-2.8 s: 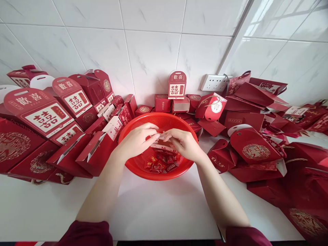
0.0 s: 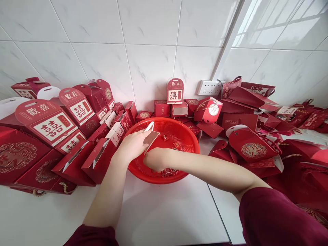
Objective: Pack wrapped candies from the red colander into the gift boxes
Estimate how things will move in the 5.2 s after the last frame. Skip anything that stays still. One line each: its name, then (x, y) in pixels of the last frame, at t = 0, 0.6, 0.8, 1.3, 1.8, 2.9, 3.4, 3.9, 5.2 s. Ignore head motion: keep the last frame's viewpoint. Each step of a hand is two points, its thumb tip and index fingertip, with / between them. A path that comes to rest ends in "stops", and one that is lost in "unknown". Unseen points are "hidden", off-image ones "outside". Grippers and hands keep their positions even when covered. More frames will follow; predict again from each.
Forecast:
small red and white gift box with cartoon couple: (150, 138) (162, 144) (165, 143) (164, 142) (162, 140) (149, 134) (150, 135) stops
red wrapped candy: hidden (165, 137) (167, 140) (198, 130) (202, 136) hidden hidden hidden hidden
left hand: (145, 144)/(153, 130) (161, 144)/(163, 147) (167, 147)/(172, 143) (163, 150)/(171, 134) (163, 149)/(167, 131) (139, 129)/(148, 120) (145, 133)/(149, 124) (146, 132)/(151, 124) (156, 131)/(157, 134)
right hand: (154, 169)/(153, 170) (169, 139)/(160, 136) (170, 143)/(168, 143) (206, 133)/(211, 125) (201, 145)/(195, 132) (161, 138)/(160, 133) (168, 146)/(168, 142) (169, 158)/(169, 155) (173, 138)/(165, 138)

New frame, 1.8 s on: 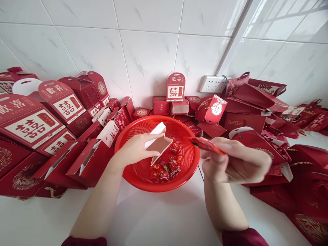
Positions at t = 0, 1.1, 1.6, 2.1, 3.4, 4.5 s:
small red and white gift box with cartoon couple: (159, 143) (145, 136) (146, 136) (146, 138) (148, 138) (152, 129)
orange-red wrapped candy with gold print: hidden hidden hidden hidden (166, 145) (171, 138)
left hand: (160, 153)/(165, 133) (134, 130)/(144, 120) (141, 134)/(145, 124) (141, 135)/(147, 125) (152, 134)/(154, 137) (164, 135)/(160, 149)
right hand: (205, 156)/(198, 139) (158, 138)/(158, 133) (166, 147)/(166, 142) (167, 160)/(167, 157) (171, 143)/(162, 141) (178, 134)/(178, 145)

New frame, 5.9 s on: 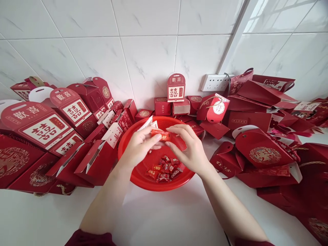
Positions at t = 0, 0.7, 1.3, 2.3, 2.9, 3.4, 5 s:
small red and white gift box with cartoon couple: (149, 130) (150, 135) (148, 133) outside (183, 193) (183, 202) (168, 197)
left hand: (162, 134)/(164, 132) (144, 130)/(143, 129) (140, 128)/(142, 129) (190, 231)/(205, 239) (173, 183)/(179, 187) (178, 208)/(184, 193) (160, 195)/(179, 184)
right hand: (170, 143)/(166, 132) (183, 134)/(179, 130) (183, 135)/(177, 133) (193, 186)/(185, 173) (198, 183)/(193, 187) (193, 189)/(198, 195) (174, 146)/(175, 150)

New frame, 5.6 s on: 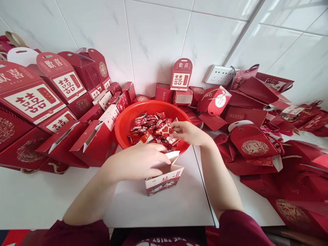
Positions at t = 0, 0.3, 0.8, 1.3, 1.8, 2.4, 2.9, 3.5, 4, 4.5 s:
small red and white gift box with cartoon couple: (164, 176) (165, 178) (165, 178) (167, 176) (174, 184) (175, 183) (172, 182) (166, 188) (112, 81) (120, 68)
white candy packet with red hearts: (165, 130) (170, 126) (169, 131) (167, 160) hidden hidden hidden hidden hidden hidden
left hand: (163, 167)/(171, 170) (170, 134)/(163, 136) (169, 135)/(164, 135) (161, 158)/(156, 166) (170, 153)/(173, 153) (163, 169)/(164, 163) (158, 168)/(161, 160) (154, 182)/(159, 181) (86, 48)/(79, 39) (116, 47)/(112, 47)
right hand: (169, 135)/(166, 133) (173, 130)/(178, 134) (174, 134)/(173, 132) (177, 159)/(172, 161) (180, 164)/(170, 161) (182, 167)/(177, 155) (180, 169)/(175, 156) (175, 177)/(169, 173) (177, 174)/(171, 174) (175, 173)/(169, 172)

